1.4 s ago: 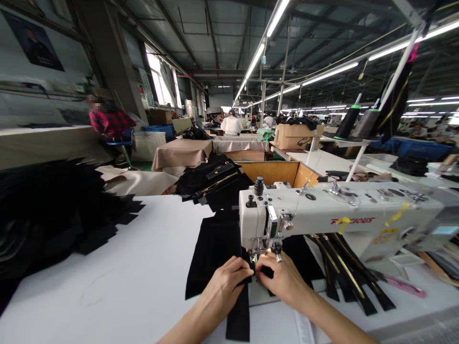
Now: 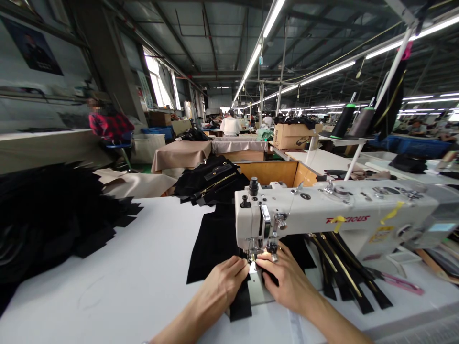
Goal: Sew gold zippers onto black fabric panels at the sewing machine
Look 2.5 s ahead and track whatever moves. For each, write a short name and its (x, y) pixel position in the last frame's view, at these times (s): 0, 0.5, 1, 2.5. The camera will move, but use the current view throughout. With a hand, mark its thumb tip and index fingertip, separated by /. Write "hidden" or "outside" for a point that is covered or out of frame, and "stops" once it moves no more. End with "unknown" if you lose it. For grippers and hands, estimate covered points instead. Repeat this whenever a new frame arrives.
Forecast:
black fabric panel with gold zipper: (218, 246) (218, 244) (218, 244) (207, 246)
left hand: (248, 275)/(254, 275) (247, 274)/(253, 276) (247, 277)/(254, 276) (233, 259)/(234, 266)

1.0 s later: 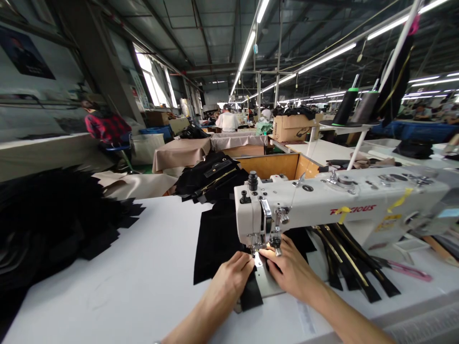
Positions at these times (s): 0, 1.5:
black fabric panel with gold zipper: (221, 241) (210, 243)
left hand: (252, 272)/(258, 270) (236, 254)/(237, 261)
right hand: (271, 258)/(257, 253) (265, 267)/(258, 253)

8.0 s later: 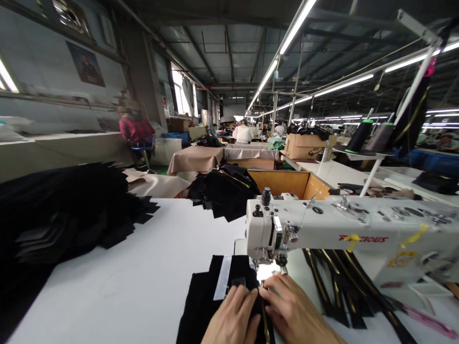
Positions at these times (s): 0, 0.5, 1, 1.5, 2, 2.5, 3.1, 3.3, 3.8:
right hand: (271, 305)/(259, 301) (274, 307)/(259, 298) (273, 307)/(259, 300) (273, 307)/(259, 299) (272, 302)/(259, 289) (272, 301)/(258, 287) (272, 299)/(258, 284) (272, 299)/(258, 284) (272, 296)/(258, 280)

